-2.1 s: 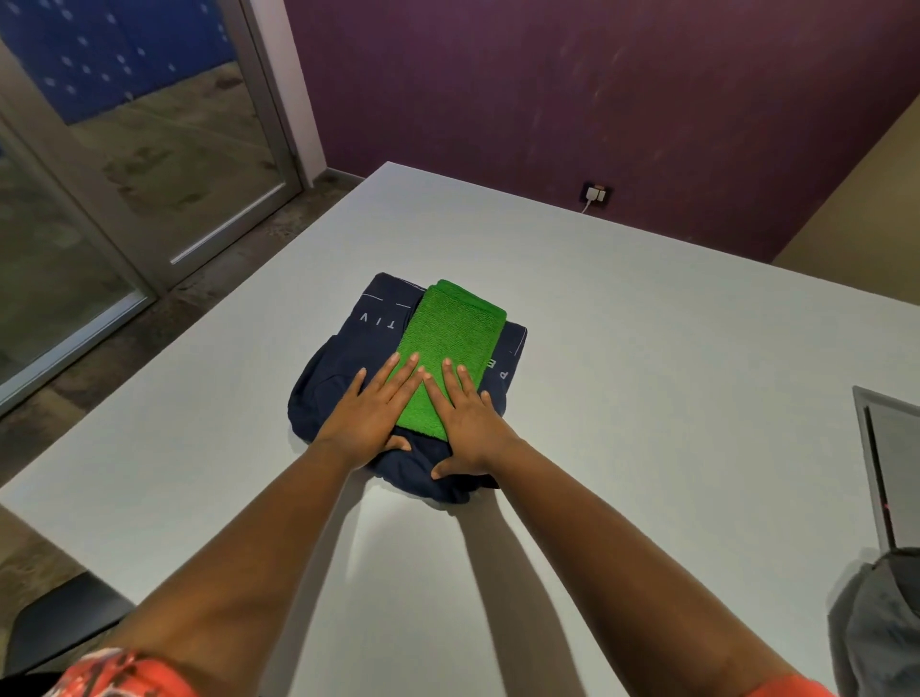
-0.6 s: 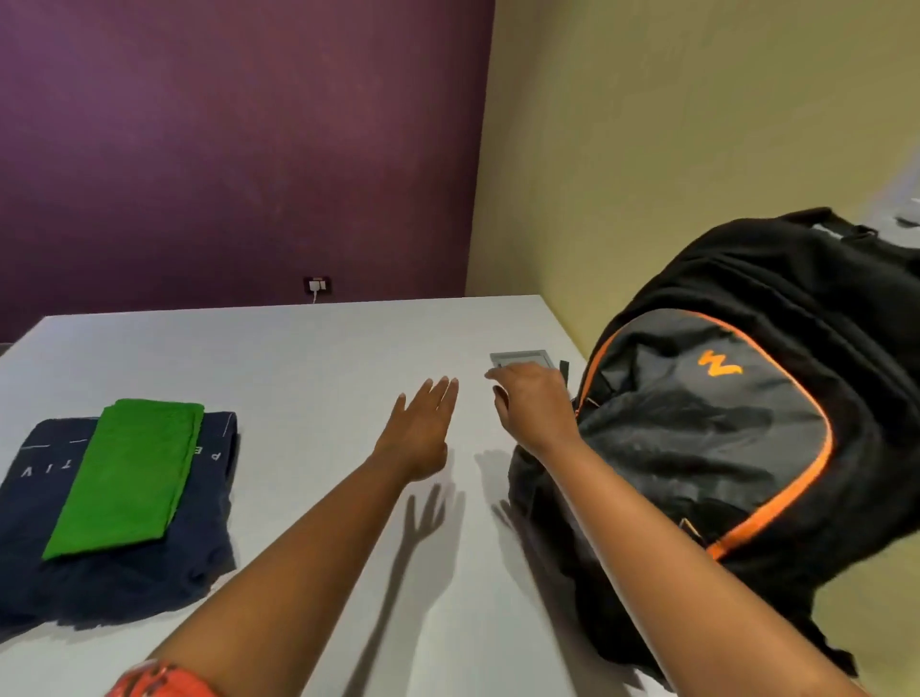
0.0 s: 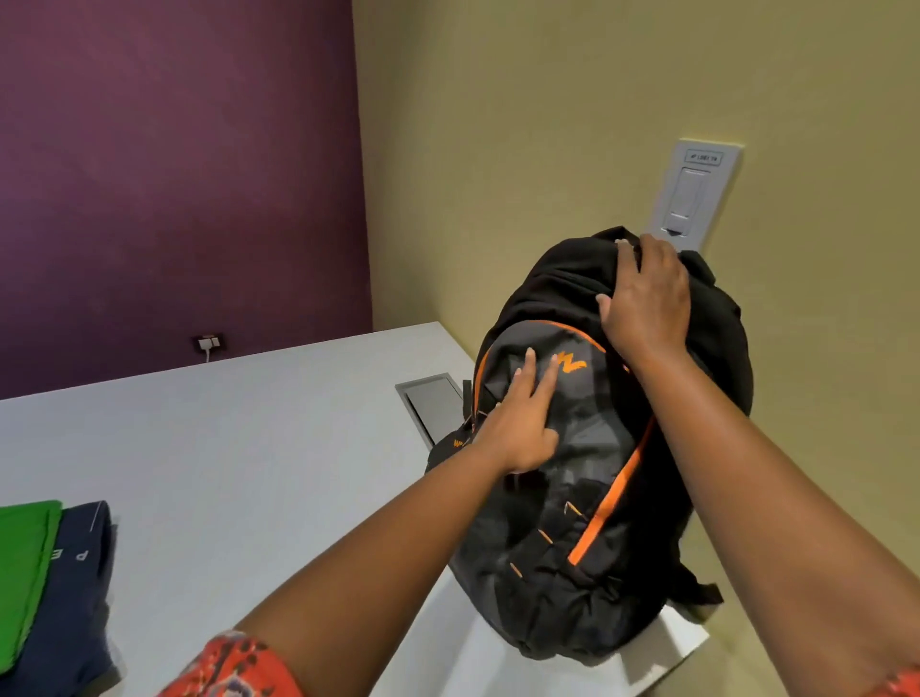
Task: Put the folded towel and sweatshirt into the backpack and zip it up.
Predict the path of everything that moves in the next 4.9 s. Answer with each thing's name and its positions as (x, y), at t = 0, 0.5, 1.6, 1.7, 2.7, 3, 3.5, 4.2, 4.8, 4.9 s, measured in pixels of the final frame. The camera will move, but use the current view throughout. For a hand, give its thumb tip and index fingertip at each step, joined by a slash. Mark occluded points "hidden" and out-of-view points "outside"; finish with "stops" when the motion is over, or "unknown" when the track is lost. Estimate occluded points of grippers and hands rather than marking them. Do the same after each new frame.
black and gray backpack with orange trim: (592, 446) (576, 445) (422, 397) (378, 383) (291, 368) (321, 379) (381, 449) (324, 516) stops
left hand: (546, 430)/(557, 354) (618, 442)/(588, 375) (394, 380)/(388, 326) (344, 371)/(341, 313) (261, 401)/(286, 344) (309, 436)/(337, 369) (357, 512)/(410, 475) (214, 575)/(258, 536) (347, 519)/(330, 461) (349, 526)/(327, 470)
right hand: (607, 295)/(629, 246) (629, 310)/(694, 281) (432, 179)/(464, 187) (404, 173)/(433, 186) (383, 275)/(434, 234) (326, 332)/(324, 284) (408, 468)/(404, 425) (325, 553)/(331, 520) (366, 483)/(369, 434) (362, 493)/(366, 444)

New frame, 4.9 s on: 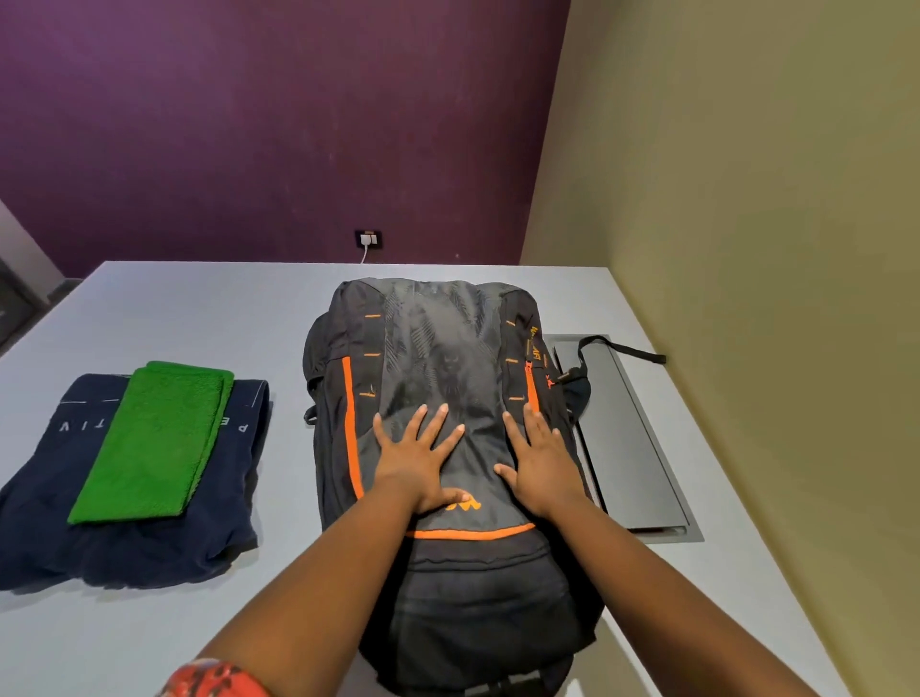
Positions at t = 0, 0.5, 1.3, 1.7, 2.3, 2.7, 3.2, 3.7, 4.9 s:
black and gray backpack with orange trim: (451, 467) (427, 462) (427, 462) (427, 462) (425, 475) (410, 481) stops
left hand: (474, 492)/(462, 420) (438, 489)/(435, 424) (514, 436)/(522, 397) (512, 440)/(520, 402) (527, 503)/(511, 447) (520, 508)/(498, 450) (496, 503)/(481, 510) (492, 494)/(487, 509) (398, 579)/(398, 572)
right hand: (494, 459)/(509, 405) (508, 415)/(505, 405) (545, 407)/(542, 409) (541, 474)/(548, 473) (533, 539)/(539, 536) (515, 576)/(517, 566) (516, 571)/(514, 558) (426, 606)/(427, 605) (475, 624)/(480, 604)

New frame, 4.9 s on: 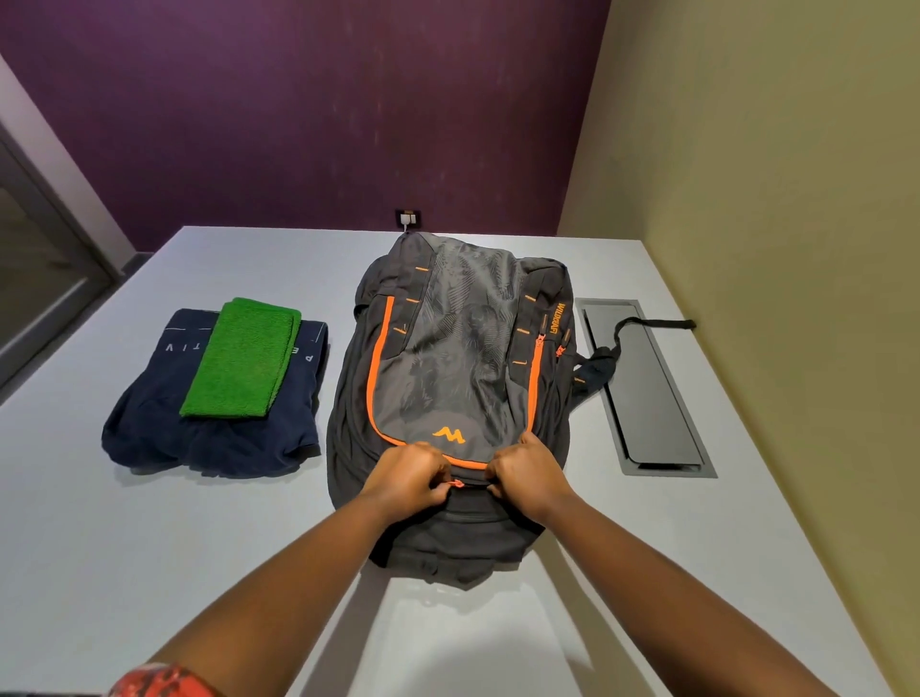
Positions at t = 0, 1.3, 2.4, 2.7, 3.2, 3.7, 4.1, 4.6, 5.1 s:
black and gray backpack with orange trim: (454, 405) (456, 404) (458, 404) (455, 399) (452, 403) (454, 405) (459, 375) (462, 377) (460, 388)
left hand: (442, 474)/(441, 472) (344, 400)/(347, 401) (351, 338)/(348, 325) (357, 358)/(403, 337) (385, 316)/(392, 307) (381, 278)/(364, 293) (391, 224)/(373, 248) (411, 273)/(403, 275) (411, 288)/(371, 271)
right hand: (505, 520)/(510, 503) (377, 434)/(389, 425) (400, 442)/(403, 435) (415, 365)/(413, 365) (510, 351)/(483, 334) (568, 348)/(555, 334) (563, 262)/(566, 274) (569, 261)/(577, 273) (547, 280)/(553, 271)

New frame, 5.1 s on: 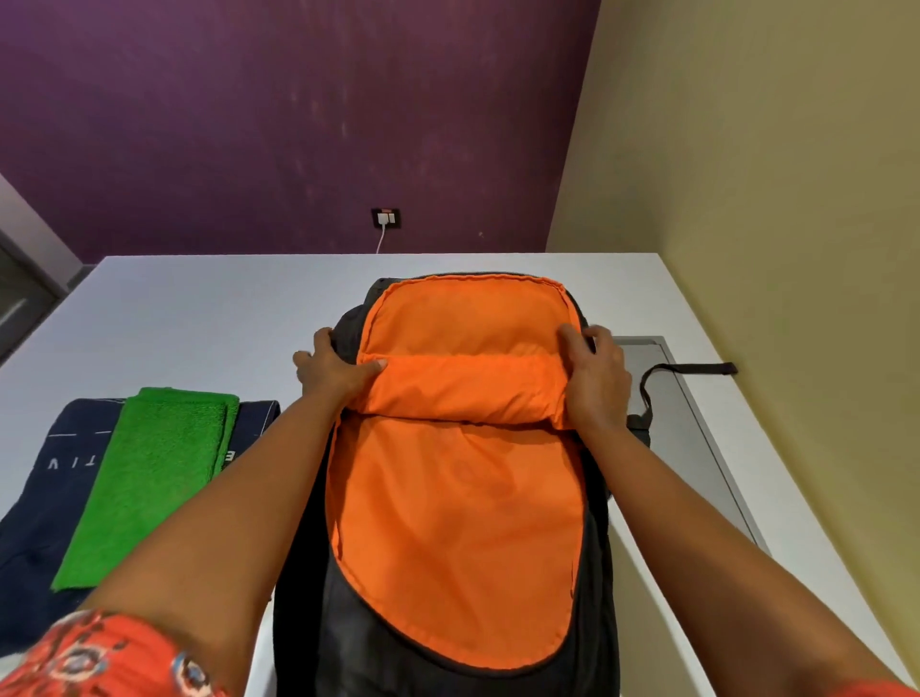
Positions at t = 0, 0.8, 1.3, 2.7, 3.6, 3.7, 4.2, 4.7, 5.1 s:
folded green towel: (147, 481) (147, 481) (147, 481) (147, 481) (227, 514) (258, 502) (485, 490) (546, 550) (555, 542)
black and gray backpack with orange trim: (454, 492) (494, 515) (495, 510) (489, 519) stops
left hand: (383, 358)/(330, 333) (371, 427)/(343, 439) (343, 471)/(340, 472) (115, 486)/(64, 473) (191, 547)/(223, 504) (223, 489)/(235, 470) (463, 496)/(441, 429) (515, 572)/(514, 483) (484, 595)/(495, 495)
right hand: (564, 347)/(570, 329) (502, 397)/(495, 353) (335, 494)/(398, 395) (258, 464)/(264, 433) (252, 473)/(256, 452) (276, 471)/(278, 447) (497, 451)/(501, 432) (539, 530)/(558, 458) (496, 596)/(514, 492)

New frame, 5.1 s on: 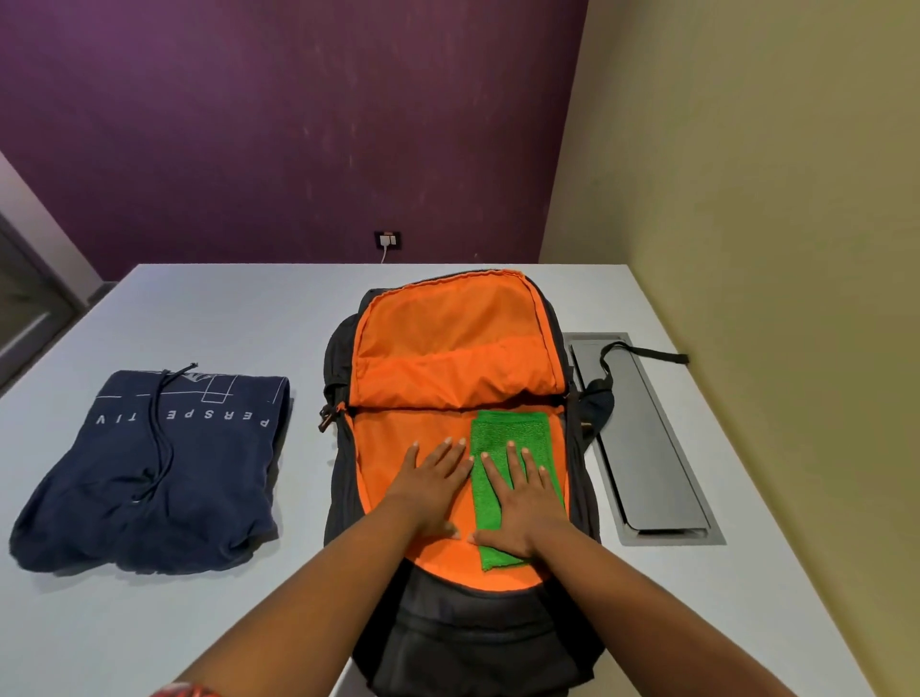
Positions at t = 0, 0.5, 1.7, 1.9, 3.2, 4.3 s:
folded green towel: (517, 484) (524, 462) (497, 462) stops
folded navy blue sweatshirt: (161, 470) (161, 470) (161, 470) (161, 470) (207, 500) (192, 413)
left hand: (458, 530)/(470, 450) (454, 541)/(466, 461) (207, 467)/(182, 433) (211, 470)/(187, 437) (123, 492)/(106, 533) (90, 385)/(99, 398)
right hand: (468, 530)/(486, 447) (481, 484)/(506, 416) (262, 432)/(281, 425) (254, 452)/(270, 469) (251, 472)/(279, 483) (248, 379)/(272, 384)

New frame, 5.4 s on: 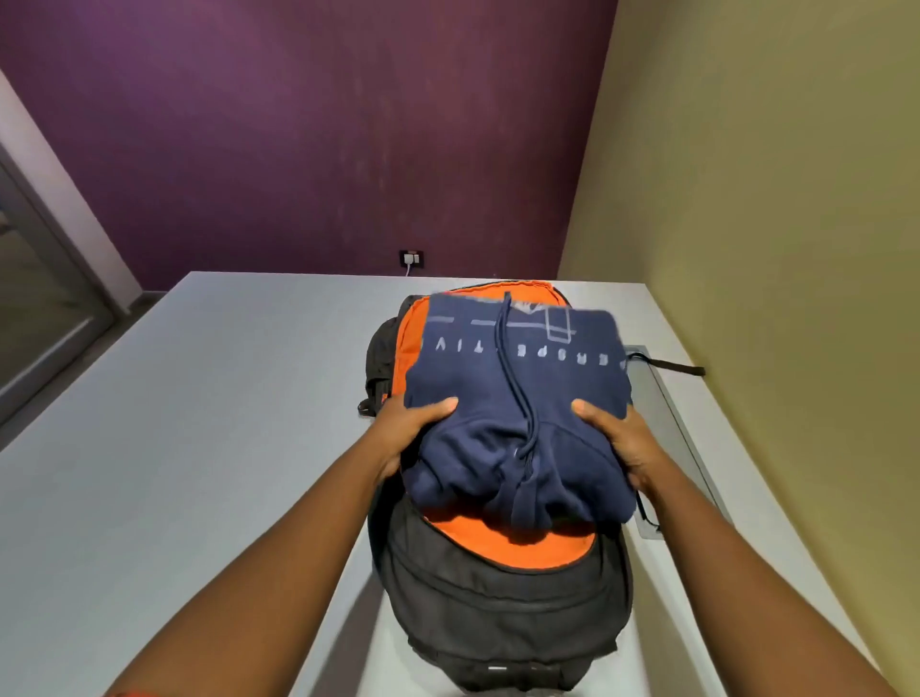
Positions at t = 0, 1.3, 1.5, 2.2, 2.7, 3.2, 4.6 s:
folded navy blue sweatshirt: (517, 414) (502, 454) (500, 455) (504, 460) (498, 454) stops
left hand: (461, 413)/(448, 397) (379, 505)/(384, 501) (400, 537)/(384, 521) (501, 586)/(477, 559) (554, 580)/(554, 572) (561, 573)/(567, 564) (576, 525)/(589, 476)
right hand: (574, 410)/(571, 391) (448, 501)/(466, 409) (445, 505)/(465, 408) (552, 423)/(566, 407) (563, 495)/(567, 488) (562, 498)/(598, 483) (608, 498)/(611, 502)

